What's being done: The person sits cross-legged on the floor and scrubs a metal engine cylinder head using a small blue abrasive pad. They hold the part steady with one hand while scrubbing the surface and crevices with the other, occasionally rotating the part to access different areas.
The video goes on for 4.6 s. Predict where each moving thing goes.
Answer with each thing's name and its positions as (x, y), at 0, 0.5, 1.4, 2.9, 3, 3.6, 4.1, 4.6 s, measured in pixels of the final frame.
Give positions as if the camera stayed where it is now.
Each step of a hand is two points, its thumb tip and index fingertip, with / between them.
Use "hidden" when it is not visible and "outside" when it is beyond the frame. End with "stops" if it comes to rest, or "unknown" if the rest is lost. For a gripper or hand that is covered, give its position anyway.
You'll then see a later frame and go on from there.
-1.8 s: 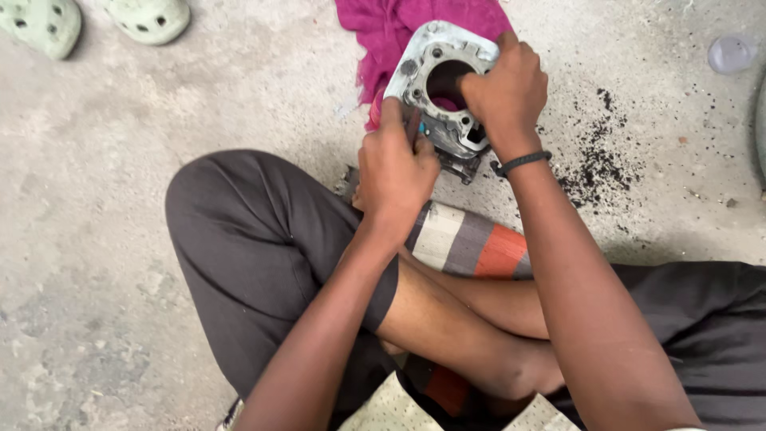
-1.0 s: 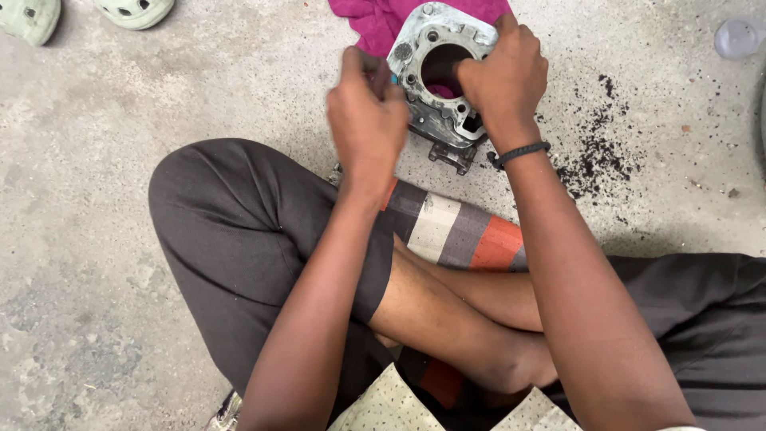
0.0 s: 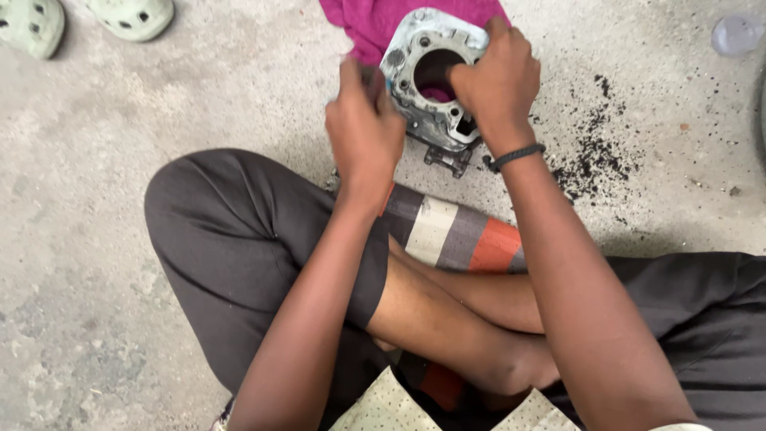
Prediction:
small blue and maroon abrasive pad: (375, 84) (378, 83) (359, 63) (384, 97) (382, 80) (385, 84) (383, 89) (325, 40)
left hand: (382, 94)/(367, 67) (384, 99)/(371, 77) (367, 70)/(355, 60) (378, 119)/(375, 77) (377, 94)/(368, 48) (378, 103)/(385, 57) (378, 104)/(381, 77) (308, 52)/(302, 25)
right hand: (454, 66)/(487, 30) (451, 67)/(491, 25) (463, 73)/(486, 46) (454, 67)/(487, 33) (455, 70)/(486, 29) (459, 69)/(484, 33) (447, 69)/(479, 31) (445, 74)/(475, 31)

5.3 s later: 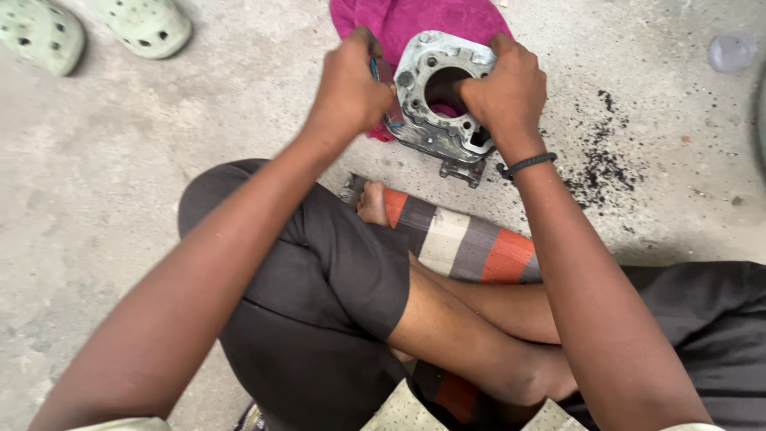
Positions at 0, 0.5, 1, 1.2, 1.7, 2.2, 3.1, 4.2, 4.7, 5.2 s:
small blue and maroon abrasive pad: (385, 93) (389, 91) (384, 83) (387, 100) (396, 128) (399, 123) (390, 101) (394, 95) (392, 95) (390, 112)
left hand: (392, 83)/(377, 55) (394, 102)/(399, 74) (394, 93)/(386, 61) (394, 97)/(387, 76) (394, 120)/(398, 111) (396, 113)/(396, 105) (400, 102)/(399, 94) (396, 94)/(396, 87) (387, 104)/(390, 91) (390, 105)/(389, 99)

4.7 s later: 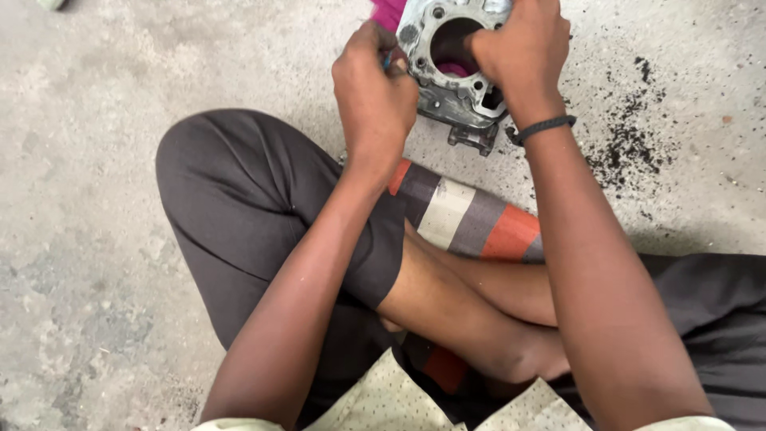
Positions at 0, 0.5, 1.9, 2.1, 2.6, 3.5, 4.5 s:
small blue and maroon abrasive pad: (393, 60) (390, 79) (389, 65) (396, 105) (395, 100) (387, 79) (388, 100)
left hand: (387, 70)/(390, 56) (391, 72)/(390, 65) (393, 57)/(387, 53) (395, 95)/(396, 90) (393, 87)/(387, 91) (392, 73)/(381, 72) (386, 82)/(380, 73)
right hand: (470, 40)/(503, 10) (479, 40)/outside (491, 38)/outside (489, 42)/(512, 5) (484, 42)/(511, 8) (484, 42)/(514, 8) (495, 68)/(533, 29)

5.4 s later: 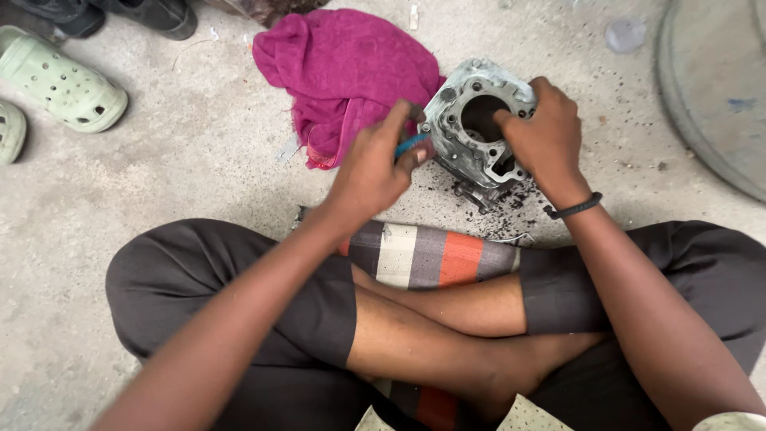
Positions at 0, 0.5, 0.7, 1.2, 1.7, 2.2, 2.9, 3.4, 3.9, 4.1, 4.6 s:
metal engine cylinder head: (481, 129) (487, 126) (499, 126) stops
small blue and maroon abrasive pad: (415, 146) (420, 150) (423, 133) (437, 103) (417, 90) (419, 97) (427, 99) (430, 92) (420, 65) (428, 81) (426, 73)
left hand: (419, 148)/(414, 119) (423, 139)/(423, 123) (422, 115)/(424, 106) (444, 87)/(422, 69) (437, 75)/(421, 80) (438, 88)/(414, 85) (442, 84)/(415, 74) (442, 82)/(429, 71) (435, 54)/(419, 47) (444, 72)/(429, 68) (445, 73)/(429, 35)
right hand: (499, 116)/(526, 100) (499, 121)/(545, 130) (506, 98)/(557, 81) (493, 86)/(537, 57) (494, 85)/(535, 57) (492, 85)/(534, 62) (490, 87)/(534, 60) (485, 89)/(526, 59) (487, 87)/(532, 57) (487, 87)/(530, 54) (483, 91)/(525, 60)

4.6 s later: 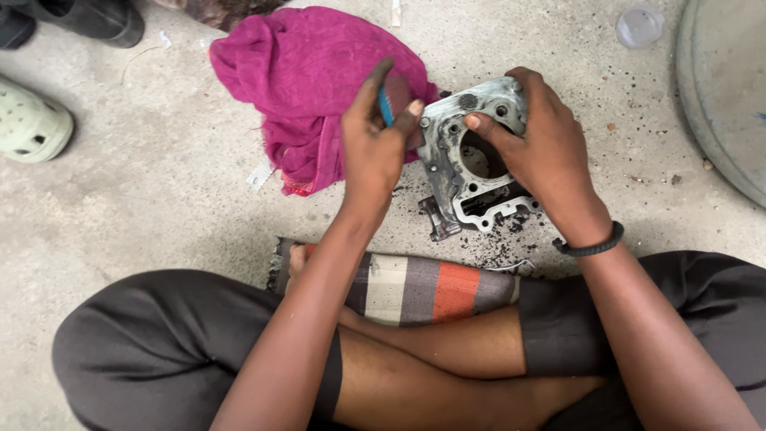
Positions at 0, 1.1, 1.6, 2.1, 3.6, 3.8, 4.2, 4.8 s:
metal engine cylinder head: (480, 156) (480, 153) (476, 151) (475, 147) (469, 145) stops
small blue and maroon abrasive pad: (397, 105) (402, 120) (397, 100) (394, 84) (397, 117) (397, 128) (396, 132) (393, 96)
left hand: (419, 106)/(397, 60) (418, 114)/(404, 80) (415, 96)/(403, 65) (413, 88)/(401, 62) (400, 106)/(379, 93) (401, 110)/(378, 96) (400, 115)/(374, 103) (406, 96)/(384, 79)
right hand: (466, 122)/(513, 79) (466, 121)/(513, 73) (464, 116)/(514, 69) (463, 113)/(511, 69) (462, 109)/(515, 70) stops

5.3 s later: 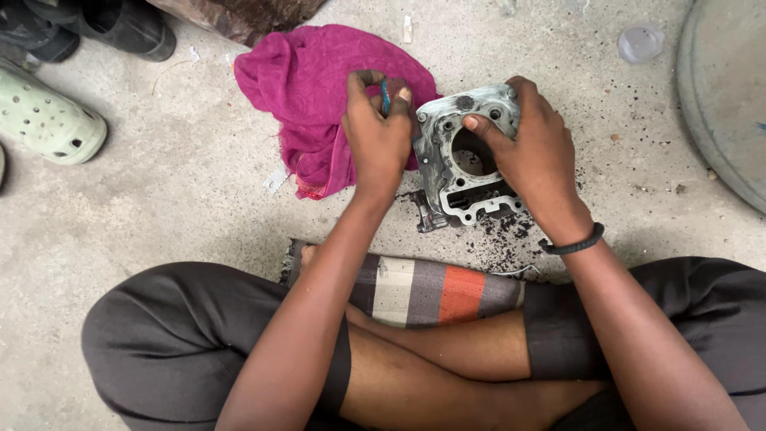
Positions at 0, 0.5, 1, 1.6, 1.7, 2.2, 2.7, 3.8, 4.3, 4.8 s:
small blue and maroon abrasive pad: (394, 97) (394, 91) (391, 90) (362, 58) (356, 57) (379, 80) (402, 137) (411, 164) (406, 140) (406, 166)
left hand: (404, 90)/(386, 77) (403, 82)/(389, 68) (396, 83)/(387, 71) (361, 69)/(352, 49) (353, 70)/(345, 44) (378, 76)/(368, 70) (421, 145)/(424, 125) (411, 175)/(423, 165) (411, 151)/(415, 153) (409, 171)/(413, 164)
right hand: (464, 123)/(513, 87) (463, 121)/(511, 84) (466, 119)/(510, 80) (468, 120)/(509, 83) (468, 120)/(509, 82) (467, 120)/(511, 84) (470, 120)/(513, 86) (463, 131)/(496, 84) (460, 133)/(492, 85) (460, 127)/(497, 80)

